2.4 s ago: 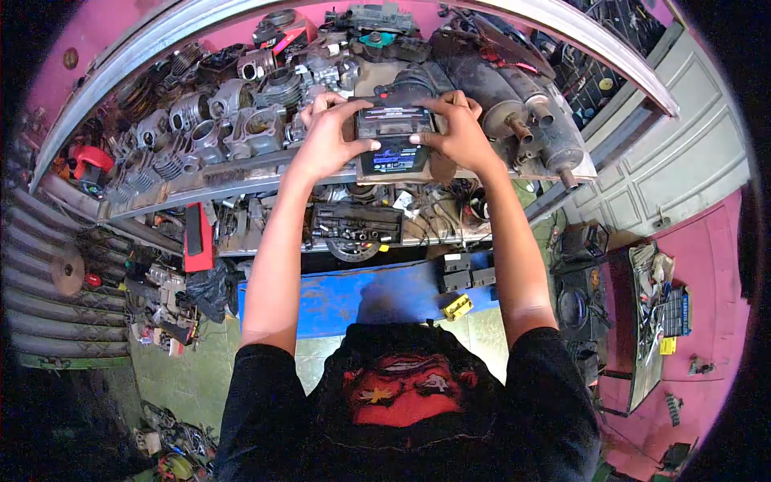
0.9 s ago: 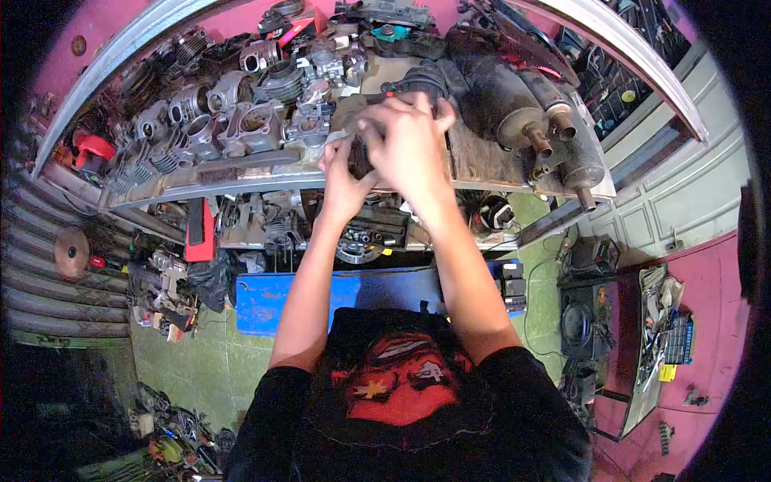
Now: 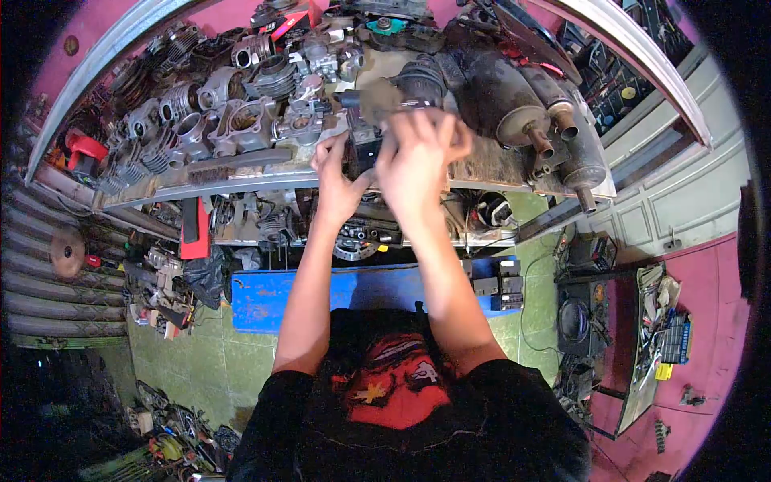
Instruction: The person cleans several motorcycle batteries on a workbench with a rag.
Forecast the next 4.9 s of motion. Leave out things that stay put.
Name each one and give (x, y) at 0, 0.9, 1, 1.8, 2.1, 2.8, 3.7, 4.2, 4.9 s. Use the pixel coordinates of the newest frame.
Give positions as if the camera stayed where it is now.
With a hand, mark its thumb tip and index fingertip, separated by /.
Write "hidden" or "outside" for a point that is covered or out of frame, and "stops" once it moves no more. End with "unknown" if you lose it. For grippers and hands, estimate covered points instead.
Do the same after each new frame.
black motorcycle battery: (365, 142) (375, 143) (380, 142) (384, 137) (390, 135) (390, 138) (386, 138) (390, 136) (396, 134)
dirty brown rag: (381, 101) (386, 113) (391, 117) (454, 139) (392, 172) (437, 155) (430, 141) (433, 159) (442, 154)
left hand: (379, 174)/(346, 132) (382, 176)/(348, 133) (382, 176)/(349, 134) (371, 184)/(349, 134) (368, 184)/(351, 134) (369, 185)/(351, 134) (367, 185)/(350, 135) (369, 183)/(350, 137) (401, 189)/(368, 168)
right hand: (394, 130)/(388, 122) (399, 145)/(393, 130) (400, 156)/(394, 142) (415, 159)/(417, 133) (386, 191)/(380, 191) (421, 171)/(419, 168) (422, 162)/(418, 152) (427, 177)/(429, 172) (419, 176)/(419, 156)

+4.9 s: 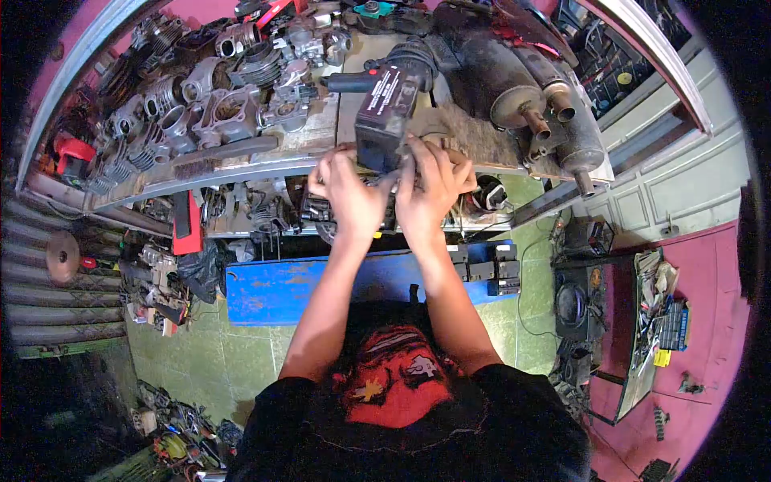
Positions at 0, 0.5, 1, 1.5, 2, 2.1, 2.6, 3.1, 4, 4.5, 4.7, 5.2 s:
dirty brown rag: (434, 135) (436, 134) (398, 167) (381, 173) (392, 152) (394, 168) (397, 149) (442, 145) (370, 140) (370, 137) (404, 135) (383, 145)
left hand: (392, 174)/(356, 153) (368, 144)/(356, 131) (390, 90)/(398, 76) (393, 90)/(403, 76) (392, 90)/(401, 78) (392, 90)/(401, 78) (391, 89)/(399, 78) (383, 111)/(387, 78) (370, 93)/(370, 85) stops
right hand: (410, 159)/(409, 139) (418, 159)/(422, 139) (392, 183)/(384, 180) (376, 185)/(370, 185) (391, 166)/(380, 163) (391, 184)/(381, 183) (387, 168)/(376, 166) (438, 170)/(438, 162) (362, 163)/(358, 153) (356, 160)/(354, 153) (394, 150)/(396, 152) (375, 164)/(376, 165)

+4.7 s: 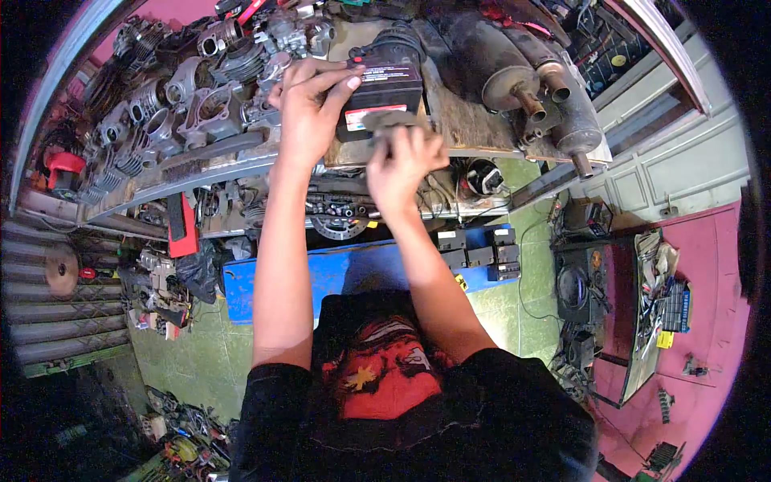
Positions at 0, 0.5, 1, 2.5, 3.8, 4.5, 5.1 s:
dirty brown rag: (393, 122) (369, 132) (368, 112) (462, 117) (377, 136) (393, 138) (420, 120)
left hand: (355, 83)/(357, 72) (355, 84)/(359, 72) (355, 84)/(362, 70) (357, 122)/(360, 85) (361, 88)/(364, 67) (366, 91)/(364, 69) (370, 96)/(362, 62)
right hand: (383, 138)/(385, 140) (364, 154)/(365, 154) (351, 134)/(346, 130) (453, 131)/(456, 126) (361, 153)/(356, 152) (385, 154)/(385, 152) (407, 141)/(402, 130)

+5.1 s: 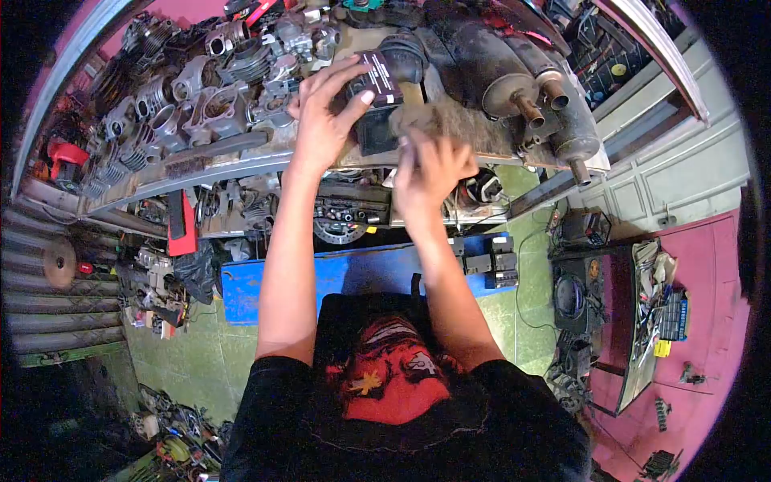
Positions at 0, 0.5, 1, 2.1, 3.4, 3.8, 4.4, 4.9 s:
black motorcycle battery: (376, 104) (377, 115) (373, 102) (354, 110) (365, 119) (365, 111) (369, 117) (370, 119)
dirty brown rag: (422, 122) (351, 47) (391, 76) hidden (484, 138) (484, 138) (451, 116) (452, 88)
left hand: (373, 100)/(366, 66) (377, 100)/(338, 63) (378, 103)/(340, 64) (375, 135)/(322, 88) (361, 162)/(345, 122) (369, 138)/(328, 94) (373, 149)/(322, 102) (375, 150)/(334, 117)
right hand: (408, 145)/(403, 134) (381, 58)/(371, 56) (408, 112)/(400, 102) (389, 129)/(381, 93) (362, 149)/(393, 122) (378, 126)/(415, 74) (422, 153)/(423, 111) (463, 111)/(466, 95)

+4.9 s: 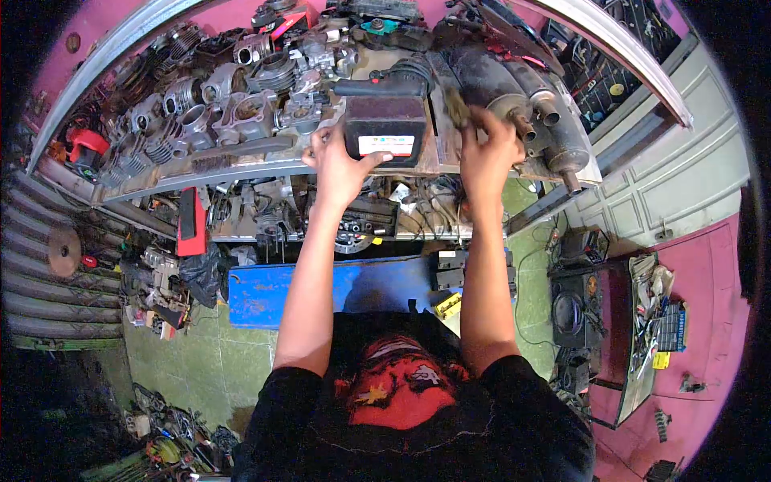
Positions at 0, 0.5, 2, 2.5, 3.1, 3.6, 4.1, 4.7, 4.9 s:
black motorcycle battery: (385, 131) (353, 125) (378, 128) (375, 130) (378, 128) (379, 129) (383, 132) (389, 127) (391, 130)
dirty brown rag: (455, 104) (332, 104) (375, 110) (380, 105) (390, 91) (383, 93) (402, 107) (428, 134) (435, 142)
left hand: (389, 158)/(354, 127) (378, 156)/(350, 128) (389, 157)/(354, 119) (388, 157)/(354, 120) (389, 159)/(349, 119) (378, 155)/(355, 118) (384, 157)/(353, 119) (375, 164)/(354, 119) (373, 163)/(352, 114)
right hand: (465, 126)/(468, 112) (359, 115)/(354, 105) (420, 119)/(415, 102) (412, 119)/(418, 108) (411, 112)/(412, 102) (407, 123)/(407, 111) (421, 136)/(424, 125) (410, 160)/(432, 113) (413, 154)/(434, 105)

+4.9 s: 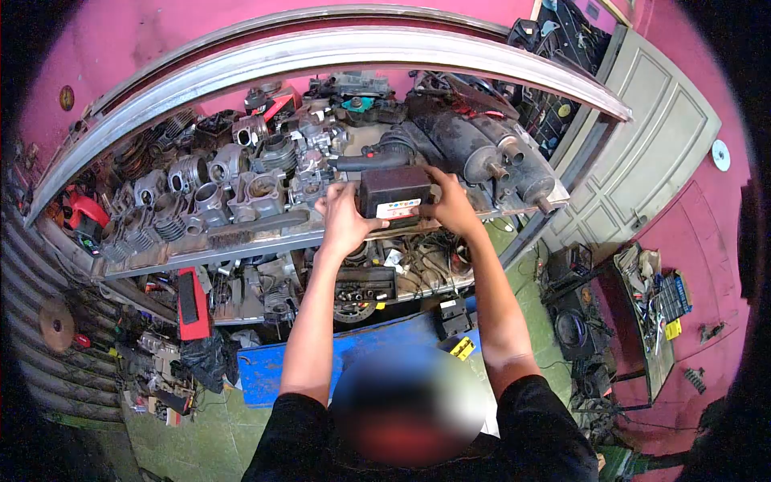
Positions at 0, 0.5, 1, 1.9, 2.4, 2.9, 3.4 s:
black motorcycle battery: (395, 195) (390, 214) (392, 224) (401, 254) (530, 291) (646, 350) (663, 365)
left hand: (385, 226)/(360, 186) (381, 240)/(362, 192) (392, 255)/(356, 220) (394, 281)/(367, 244) (518, 317)/(510, 273) (631, 366)/(639, 335) (652, 369)/(664, 348)
right hand: (415, 213)/(425, 169) (422, 231)/(424, 193) (420, 259)/(427, 223) (407, 278)/(430, 243) (528, 320)/(556, 291) (634, 372)/(662, 360) (652, 379)/(672, 377)

